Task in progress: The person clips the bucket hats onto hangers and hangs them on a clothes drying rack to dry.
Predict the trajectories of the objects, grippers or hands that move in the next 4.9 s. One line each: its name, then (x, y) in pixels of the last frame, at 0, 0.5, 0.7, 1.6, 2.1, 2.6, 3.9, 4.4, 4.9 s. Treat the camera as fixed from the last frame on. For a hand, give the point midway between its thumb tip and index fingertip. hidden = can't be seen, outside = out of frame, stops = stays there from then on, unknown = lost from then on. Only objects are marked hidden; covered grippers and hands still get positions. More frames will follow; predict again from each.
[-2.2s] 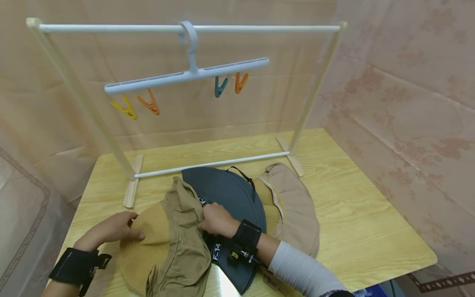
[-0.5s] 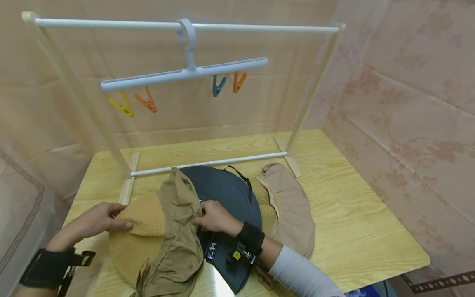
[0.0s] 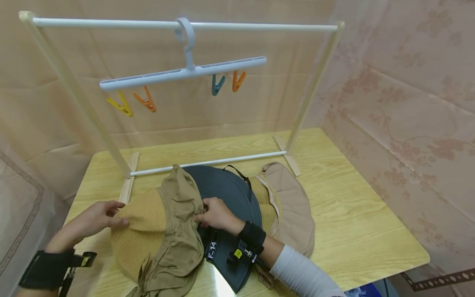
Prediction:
yellow knit bucket hat with khaki brim: (161, 231) (162, 230) (161, 228) (164, 227) (165, 222) (167, 222) (173, 220) (169, 221) (171, 226)
left hand: (128, 212) (129, 209) (129, 207) (130, 208) (130, 203) (129, 197) (140, 200) (139, 212) (140, 217)
right hand: (195, 216) (197, 216) (197, 213) (200, 208) (201, 199) stops

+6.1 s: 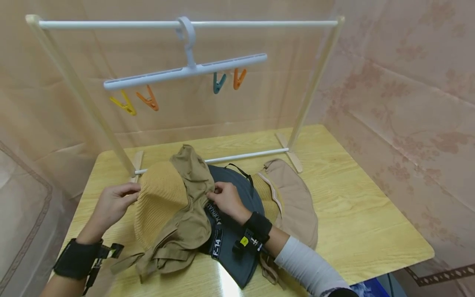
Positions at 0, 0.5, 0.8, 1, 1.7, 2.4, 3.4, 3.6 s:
yellow knit bucket hat with khaki brim: (176, 211) (182, 203) (184, 203) (185, 203) (189, 195) (195, 187) (209, 170) (214, 168)
left hand: (144, 190) (154, 180) (156, 179) (157, 178) (162, 167) (168, 151) (189, 135) (192, 134)
right hand: (208, 193) (214, 183) (214, 182) (214, 180) (216, 176) (221, 172) (229, 162) (235, 158)

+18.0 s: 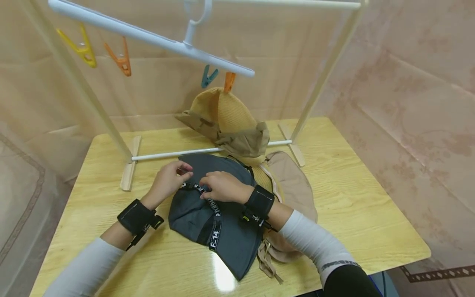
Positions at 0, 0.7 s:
left hand: (192, 172) (186, 192)
right hand: (200, 193) (199, 207)

